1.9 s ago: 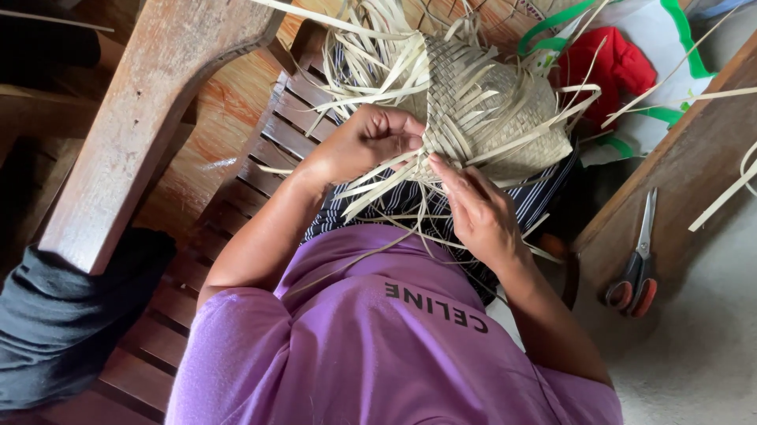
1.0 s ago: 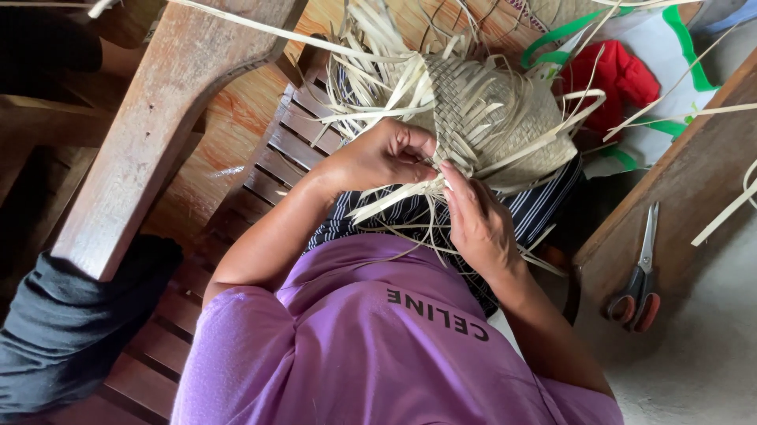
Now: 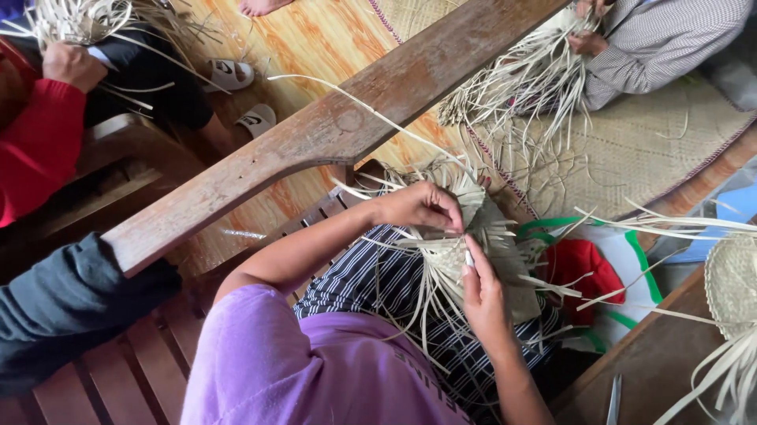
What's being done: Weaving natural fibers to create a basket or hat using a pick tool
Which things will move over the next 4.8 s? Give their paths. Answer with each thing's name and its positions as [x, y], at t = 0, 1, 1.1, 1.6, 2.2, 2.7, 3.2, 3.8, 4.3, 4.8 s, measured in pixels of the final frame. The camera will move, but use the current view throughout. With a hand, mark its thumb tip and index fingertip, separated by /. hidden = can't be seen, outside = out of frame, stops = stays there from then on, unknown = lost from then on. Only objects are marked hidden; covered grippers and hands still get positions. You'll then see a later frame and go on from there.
partly woven straw basket: [479, 242] [483, 244] [479, 243] [487, 243] [498, 237] [495, 238] [497, 246] [496, 242] [498, 240] [500, 237]
white-handled pick tool: [468, 256] [472, 259] [467, 259] [472, 259] [476, 258] [469, 264] [470, 267] [483, 281] [494, 294] [482, 278]
left hand: [454, 232]/[463, 233] [449, 231]/[456, 227] [455, 233]/[456, 233] [454, 235]/[460, 229] [462, 240]/[465, 233] [480, 243]/[459, 244] [465, 238]/[456, 238] [472, 242]/[472, 244] [471, 239]/[464, 226] [464, 224]/[463, 224]
right hand: [468, 268]/[466, 236] [468, 269]/[467, 237] [467, 271]/[467, 240] [468, 267]/[467, 236] [470, 268]/[472, 237] [464, 274]/[471, 251] [462, 277]/[470, 259] [473, 293]/[478, 259] [477, 294]/[495, 270] [468, 277]/[484, 252]

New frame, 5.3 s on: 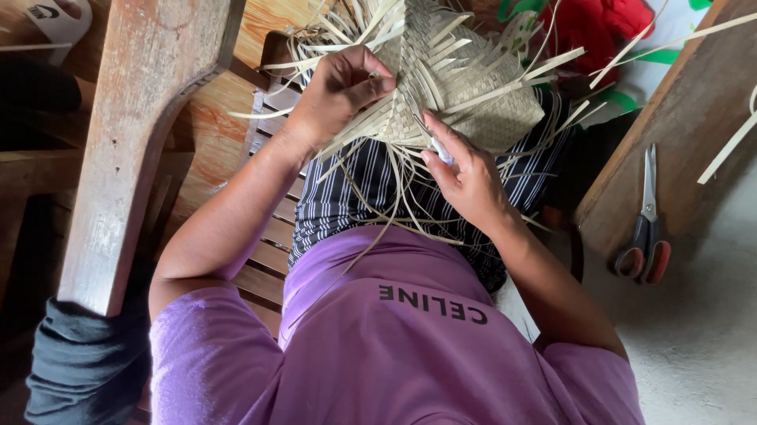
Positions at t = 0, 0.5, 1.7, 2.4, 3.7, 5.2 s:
partly woven straw basket: [444, 80] [444, 84] [444, 80] [439, 76] [429, 71] [412, 63]
white-handled pick tool: [439, 148] [439, 143] [436, 141] [441, 136] [426, 132] [492, 40]
left hand: [393, 82]/[391, 82] [402, 109]/[403, 113] [401, 88]/[395, 86] [405, 129]/[401, 100] [395, 127]/[383, 86] [385, 126]/[382, 70]
right hand: [424, 156]/[426, 116] [431, 148]/[431, 131] [429, 152]/[432, 125] [408, 142]/[413, 119] [420, 125]/[402, 112] [443, 86]/[401, 92]

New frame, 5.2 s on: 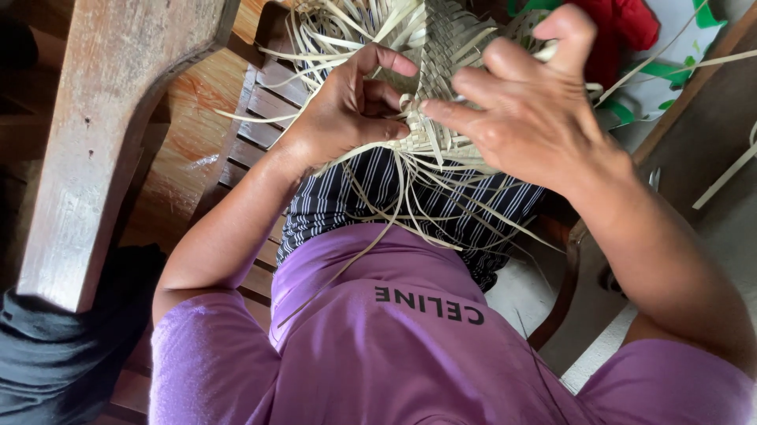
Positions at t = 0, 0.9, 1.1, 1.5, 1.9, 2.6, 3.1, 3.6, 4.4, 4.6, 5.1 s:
partly woven straw basket: [447, 71] [478, 72] [477, 73] [475, 84] [469, 87] [464, 89] [466, 88] [470, 83] [459, 82] [462, 88] [467, 96]
white-handled pick tool: [538, 57] [554, 122] [546, 140] [509, 162] [489, 166] [440, 185] hidden hidden hidden hidden hidden
left hand: [410, 136]/[413, 75] [450, 115]/[442, 56] [439, 106]/[435, 49] [430, 121]/[426, 78] [433, 115]/[425, 80] [414, 122]/[406, 110] [417, 120]/[415, 106] [417, 131]/[411, 116] [409, 147]/[404, 122] [413, 142]/[417, 126] [416, 138]/[420, 140]
right hand: [476, 98]/[431, 101] [494, 110]/[483, 126] [485, 127]/[477, 144] [457, 158]/[447, 166] [444, 167]/[440, 177] [440, 182]/[436, 136] [447, 178]/[433, 138] [438, 162]/[435, 138] [435, 166]/[427, 142] [446, 170]/[429, 141] [444, 166]/[436, 147]

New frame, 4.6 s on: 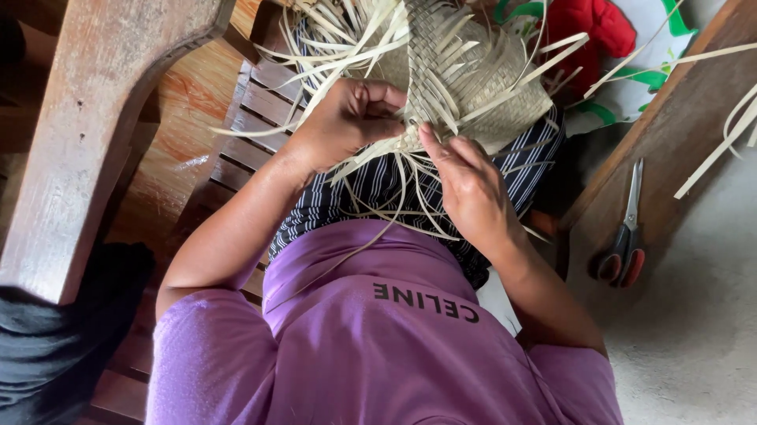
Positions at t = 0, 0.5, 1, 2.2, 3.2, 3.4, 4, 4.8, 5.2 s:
partly woven straw basket: [455, 77] [460, 83] [458, 75] [456, 94] [450, 93] [448, 92] [448, 92] [453, 94] [459, 98]
left hand: [408, 130]/[412, 115] [411, 124]/[416, 126] [401, 134]/[415, 126] [382, 95]/[402, 93] [386, 129]/[384, 119] [389, 122]/[397, 108] [399, 113]/[399, 103] [419, 118]/[407, 107] [434, 125]/[402, 99]
right hand: [440, 158]/[425, 128] [439, 152]/[431, 130] [432, 156]/[434, 141] [433, 159]/[432, 138] [440, 158]/[436, 144] [442, 157]/[436, 145] [431, 159]/[435, 153] [428, 166]/[429, 145] [431, 173]/[424, 149]

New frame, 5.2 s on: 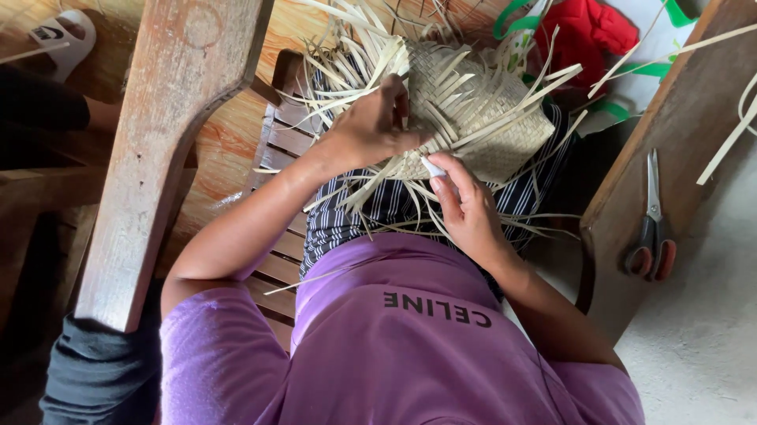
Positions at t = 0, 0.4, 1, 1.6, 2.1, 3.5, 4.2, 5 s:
partly woven straw basket: [455, 112] [461, 113] [459, 112] [456, 104] [464, 105] [470, 95] stops
white-handled pick tool: [433, 168] [437, 172] hidden hidden [536, 219] hidden hidden [449, 163]
left hand: [435, 138]/[404, 119] [419, 146]/[411, 146] [414, 138]/[411, 144] [406, 119]/[405, 117] [422, 137]/[410, 143] [425, 107]/[428, 100] [422, 110]/[423, 100] [427, 119]/[435, 103]
right hand: [439, 182]/[430, 162] [440, 188]/[433, 162] [435, 193]/[420, 158] [454, 216]/[445, 186] [502, 205]/[507, 204] [464, 169]/[444, 129] [447, 162]/[431, 125] [453, 166]/[440, 126]

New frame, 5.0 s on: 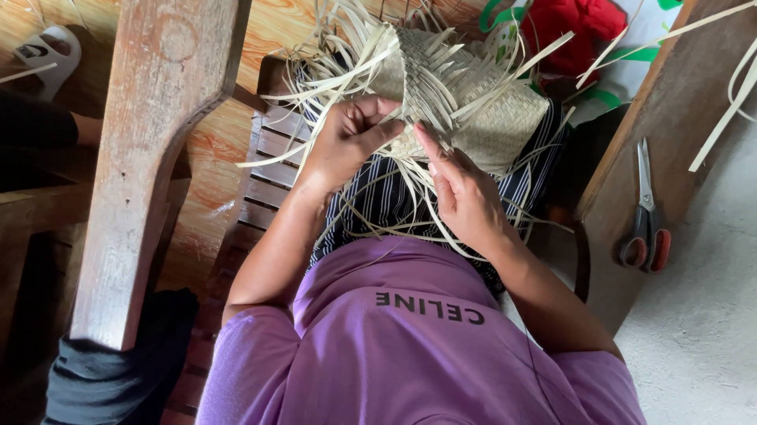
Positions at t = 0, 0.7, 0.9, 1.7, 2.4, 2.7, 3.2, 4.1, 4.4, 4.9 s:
left hand: [407, 126]/[414, 109] [403, 131]/[411, 122] [403, 129]/[411, 120] [396, 142]/[406, 130] [400, 132]/[409, 120] [397, 127]/[404, 111] [404, 140]/[416, 120] [399, 142]/[403, 132] [406, 144]/[410, 134] [396, 147]/[412, 131]
right hand: [437, 172]/[420, 132] [435, 167]/[415, 142] [444, 170]/[415, 135] [450, 182]/[416, 144] [456, 185]/[424, 141] [457, 186]/[425, 144] [458, 189]/[424, 147] [431, 178]/[414, 155] [428, 176]/[413, 154] [437, 181]/[405, 147]

